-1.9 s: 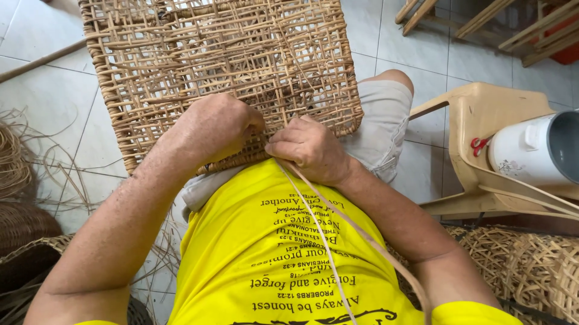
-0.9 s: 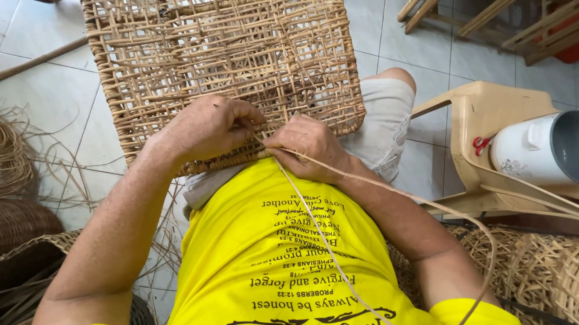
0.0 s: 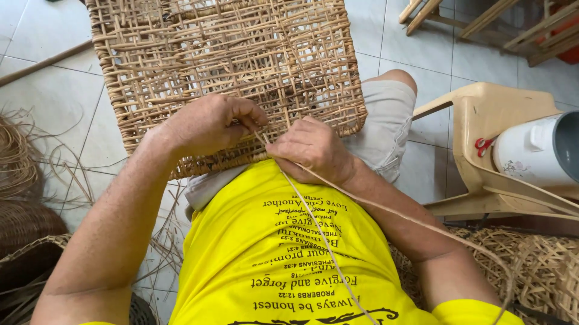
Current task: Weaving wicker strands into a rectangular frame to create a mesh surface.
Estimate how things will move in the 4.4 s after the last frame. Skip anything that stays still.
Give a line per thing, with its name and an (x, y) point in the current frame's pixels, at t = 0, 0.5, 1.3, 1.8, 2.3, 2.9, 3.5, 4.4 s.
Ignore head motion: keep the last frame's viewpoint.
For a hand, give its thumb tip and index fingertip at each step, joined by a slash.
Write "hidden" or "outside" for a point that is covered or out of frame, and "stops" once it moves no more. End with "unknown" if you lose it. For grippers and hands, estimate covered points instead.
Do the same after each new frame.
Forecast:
long thin wicker strand: (443, 233) (442, 222) (330, 262) (225, 241) (252, 182) (261, 178) (236, 82) (264, 53)
left hand: (240, 133)/(263, 126) (241, 134)/(261, 126) (248, 112)/(248, 116) (212, 43)/(229, 44) unknown
right hand: (270, 152)/(270, 154) (266, 151)/(266, 154) (261, 153)/(256, 142) (266, 151)/(252, 132) (254, 152)/(250, 138) (257, 146)/(254, 136) (259, 149)/(254, 141) (256, 153)/(258, 133)

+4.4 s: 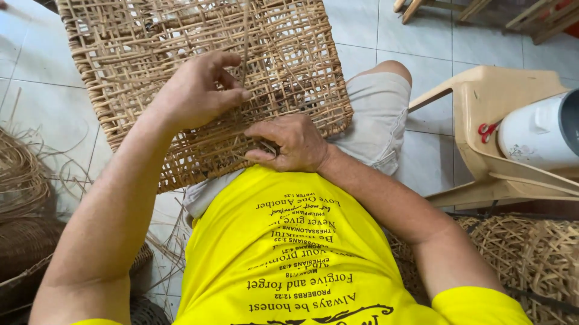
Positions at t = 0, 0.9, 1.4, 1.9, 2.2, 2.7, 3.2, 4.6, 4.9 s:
rectangular woven wicker frame: (204, 72) (204, 75) (208, 79) (204, 77) (200, 80) (193, 74) (205, 81) (197, 83) (197, 83)
long thin wicker strand: (245, 54) (231, 56) (222, 57) (235, 66) (235, 56) (235, 50) (240, 53) (290, 109) (343, 184)
right hand: (246, 155)/(246, 135) (250, 148)/(248, 133) (261, 124)/(252, 123) (246, 105)/(257, 114) (243, 99)/(256, 109) (243, 90)/(255, 101) (239, 78)/(250, 85) (331, 178)/(318, 176) (311, 88)/(304, 85)

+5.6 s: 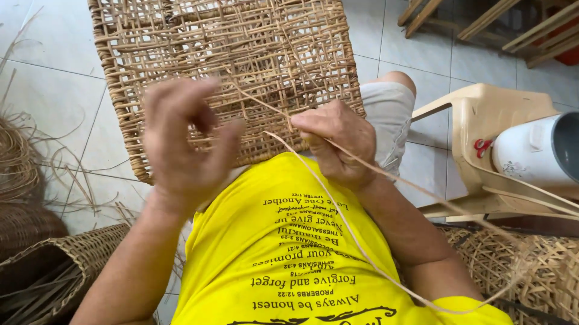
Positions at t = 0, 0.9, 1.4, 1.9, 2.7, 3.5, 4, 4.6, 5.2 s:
long thin wicker strand: (434, 199) (454, 164) (445, 221) (495, 181) (338, 74) (455, 198) (391, 241) (383, 242) (371, 214)
left hand: (246, 118)/(226, 86) (253, 85)/(256, 72) (255, 125)/(251, 114) (255, 125)/(247, 112) (256, 125)/(257, 113) (256, 123)/(256, 112) (254, 122)/(256, 112) (251, 112)/(252, 110) (236, 85)/(233, 86)
right hand: (306, 133)/(294, 123) (305, 118)/(296, 108) (312, 112)/(301, 109) (286, 108)/(278, 110) (271, 90)/(269, 98) (271, 122)/(268, 123) (275, 145)/(271, 139) (277, 144)/(270, 137) (268, 131)/(259, 127)

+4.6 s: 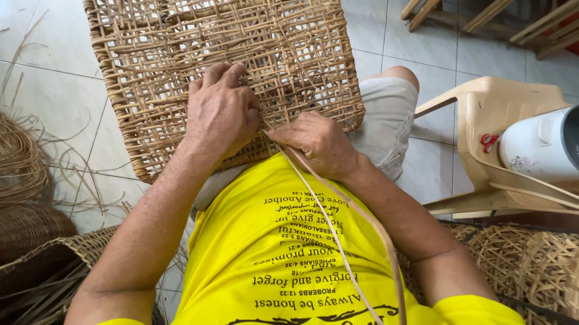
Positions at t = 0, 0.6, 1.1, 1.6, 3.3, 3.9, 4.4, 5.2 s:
rectangular woven wicker frame: (222, 67) (216, 67) (215, 68) (214, 68) (213, 71) stops
long thin wicker strand: (385, 239) (372, 211) (243, 95) (269, 131) (249, 95) (246, 103) (247, 90) (257, 97)
left hand: (250, 110)/(252, 108) (236, 83)/(232, 84) (199, 35)/(188, 31) (205, 25)/(174, 8) (233, 19)/(233, 10) (247, 90)/(246, 76) (254, 51)/(233, 45) (259, 78)/(247, 70)
right hand: (276, 141)/(269, 135) (267, 129)/(258, 125) (263, 131)/(257, 123) (269, 128)/(261, 125) (264, 132)/(262, 134) (261, 130)/(271, 134) (262, 127)/(271, 121) (264, 123)/(270, 118)

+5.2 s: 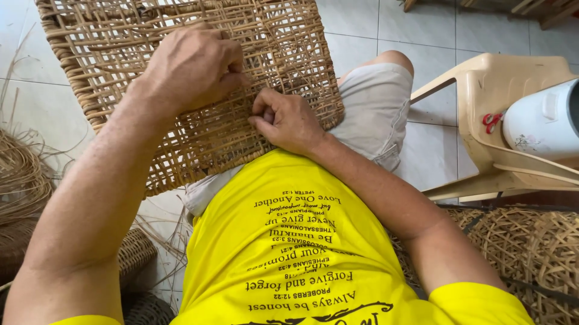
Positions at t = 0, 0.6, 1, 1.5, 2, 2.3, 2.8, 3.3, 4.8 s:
left hand: (243, 76)/(230, 68) (242, 71)/(220, 69) (240, 72)/(218, 68) (239, 74)/(214, 64) (208, 64)/(195, 64) (228, 153)/(226, 143) (230, 145)/(224, 136) (233, 138)/(225, 141) (230, 138)/(223, 138)
right hand: (252, 121)/(258, 116) (263, 119)/(263, 116) (256, 126)/(256, 121) (271, 121)/(265, 118) (283, 108)/(276, 108) (301, 103)/(292, 94) (321, 100)/(331, 70) (315, 105)/(329, 74) (297, 116)/(324, 79)

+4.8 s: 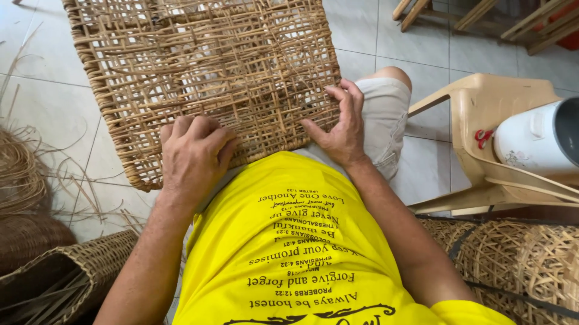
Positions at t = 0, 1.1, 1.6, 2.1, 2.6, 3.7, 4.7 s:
rectangular woven wicker frame: (204, 72) (217, 70) (216, 73) (209, 75) (205, 76) (220, 69) (224, 67)
left hand: (236, 140)/(229, 139) (193, 166)/(199, 144) (167, 157)/(160, 147) (245, 140)/(237, 141) (244, 136)/(231, 136) (197, 149)/(189, 145) (154, 154)/(147, 150)
right hand: (300, 122)/(328, 89) (307, 123)/(329, 90) (308, 122)/(329, 89) (311, 118)/(328, 91) (305, 120)/(330, 88) (291, 123)/(303, 85) (223, 144)/(229, 141)

